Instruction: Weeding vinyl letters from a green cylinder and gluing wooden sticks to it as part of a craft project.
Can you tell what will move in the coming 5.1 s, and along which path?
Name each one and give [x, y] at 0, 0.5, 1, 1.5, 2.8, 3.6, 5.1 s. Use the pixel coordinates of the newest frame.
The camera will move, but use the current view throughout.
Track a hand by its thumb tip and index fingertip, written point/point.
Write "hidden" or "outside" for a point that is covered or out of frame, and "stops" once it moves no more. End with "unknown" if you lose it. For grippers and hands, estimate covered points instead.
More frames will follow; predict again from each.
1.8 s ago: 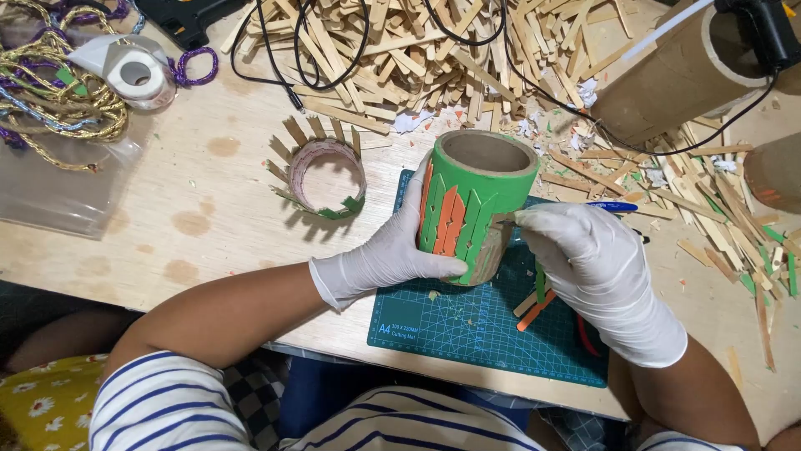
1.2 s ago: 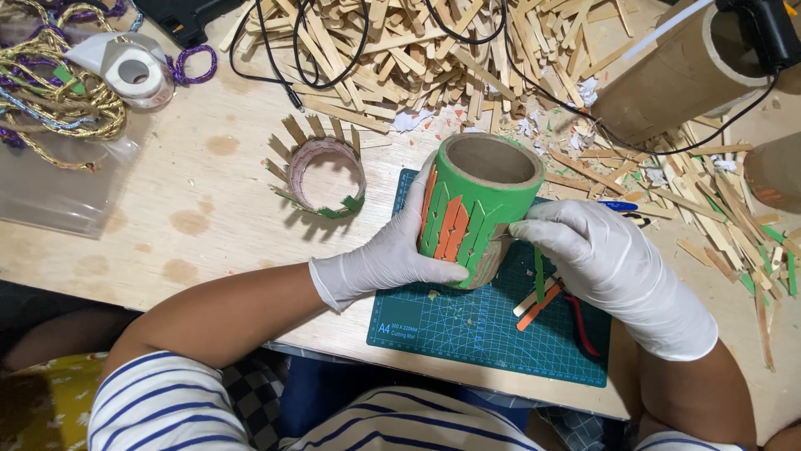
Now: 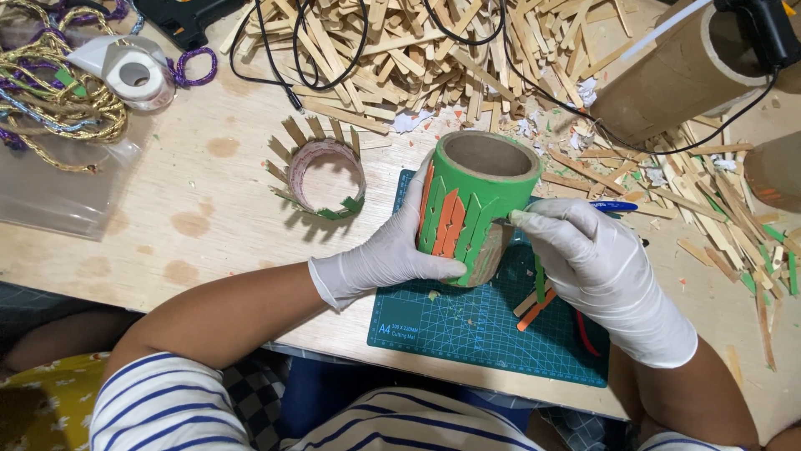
utility knife: [506, 222] [501, 226] [504, 225] [505, 224] hidden hidden [490, 243]
right hand: [539, 225]/[519, 213] [542, 230]/[513, 216] [540, 231]/[517, 220] [537, 231]/[516, 215] [530, 251]/[497, 240] [541, 234]/[516, 222] [530, 243]/[500, 239]

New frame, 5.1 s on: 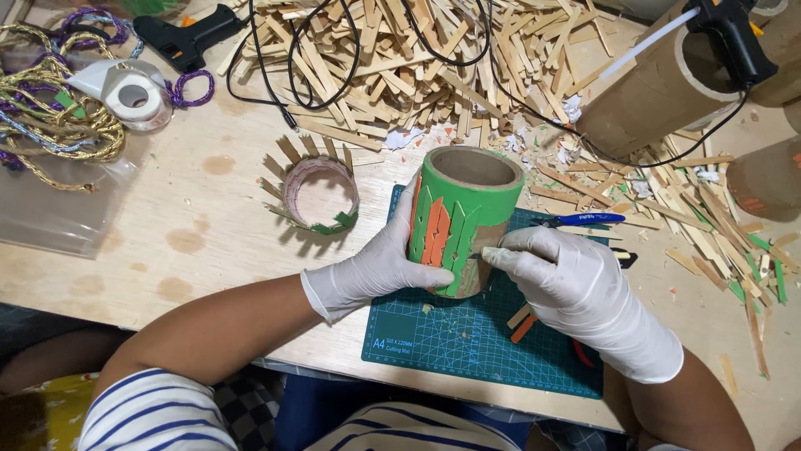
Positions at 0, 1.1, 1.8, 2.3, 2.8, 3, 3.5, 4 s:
utility knife: [479, 254] [490, 250] [505, 266] [506, 271] [515, 293] [518, 303] [524, 320] [529, 328]
left hand: [451, 276]/[430, 170] [452, 280]/[432, 169] [456, 285]/[429, 169] [455, 288]/[434, 170] [451, 281]/[429, 167] [448, 279]/[427, 169] [458, 295]/[431, 171] [456, 295]/[430, 167]
right hand: [518, 254]/[489, 251] [521, 248]/[497, 241] [479, 258]/[501, 248] [481, 260]/[502, 252] [540, 311]/[521, 290] [593, 382]/[576, 363] [519, 336]/[510, 307] [523, 336]/[510, 295]

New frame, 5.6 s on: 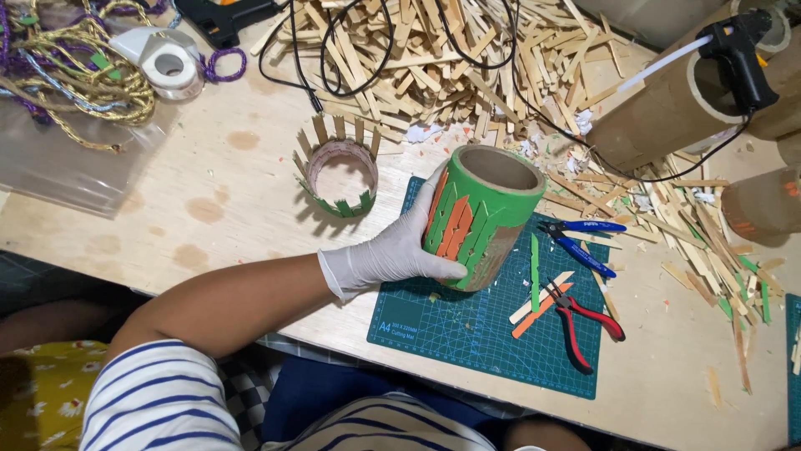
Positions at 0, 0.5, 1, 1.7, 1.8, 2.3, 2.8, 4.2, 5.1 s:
utility knife: hidden hidden hidden [494, 302] [495, 303] [487, 303] [485, 303] [488, 301] [481, 330]

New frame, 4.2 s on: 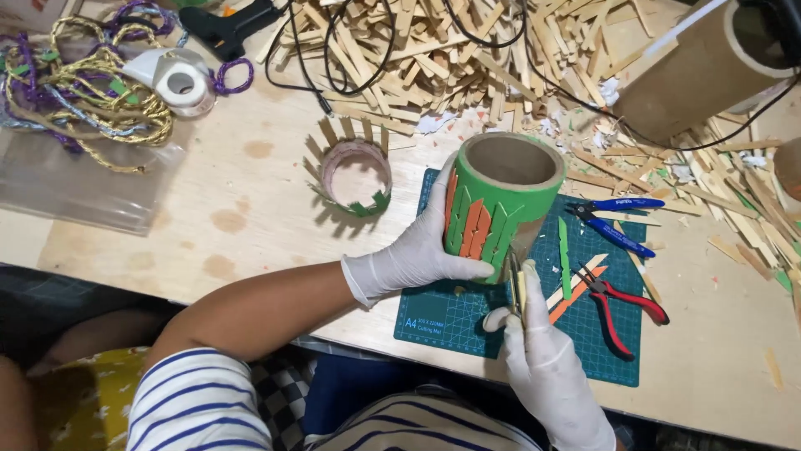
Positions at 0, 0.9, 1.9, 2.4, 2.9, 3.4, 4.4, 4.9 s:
utility knife: [517, 291] [512, 320] [549, 262] [559, 265] [548, 273] [553, 274] [553, 263] [550, 265]
right hand: [510, 327]/[528, 268] [508, 351]/[521, 295] [581, 284]/[551, 247] [569, 283]/[554, 251] [565, 284]/[545, 253] [564, 282]/[544, 251] [570, 280]/[554, 249] [568, 279]/[552, 246]

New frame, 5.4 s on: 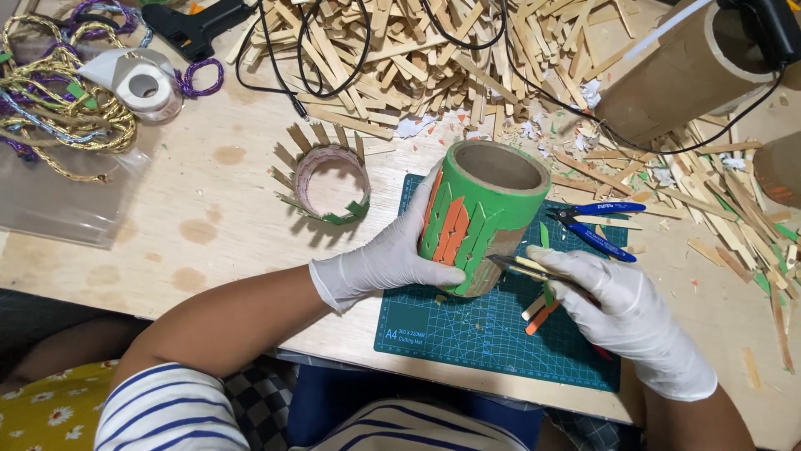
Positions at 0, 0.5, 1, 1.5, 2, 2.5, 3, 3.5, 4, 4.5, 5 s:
utility knife: [538, 272] [529, 279] [531, 275] [527, 268] [524, 281] stops
right hand: [555, 286]/[540, 255] [549, 293]/[527, 260] [546, 284]/[531, 259] [543, 268]/[534, 250] [549, 284]/[525, 255] [545, 297]/[525, 248] [545, 301]/[523, 254] [538, 296]/[519, 245] [539, 292]/[521, 249] stops

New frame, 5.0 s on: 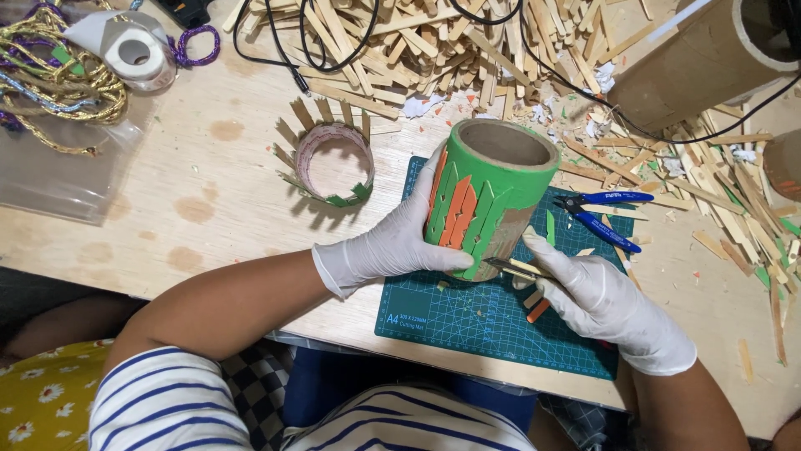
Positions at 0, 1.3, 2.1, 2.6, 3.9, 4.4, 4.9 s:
green cardboard cylinder with orange and green sticks: [492, 200] [494, 203] [493, 202] [488, 204] [489, 198] [478, 187] [483, 195]
utility knife: [527, 271] [529, 269] [517, 289] [513, 287] hidden hidden hidden
left hand: [476, 272]/[452, 143] [472, 263]/[455, 141] [469, 261]/[453, 141] [468, 275]/[454, 144] [472, 263]/[451, 135] [459, 234]/[451, 136] [466, 250]/[454, 143]
right hand: [548, 286]/[529, 241] [553, 289]/[534, 244] [537, 305]/[530, 249] [525, 297]/[519, 247] unknown

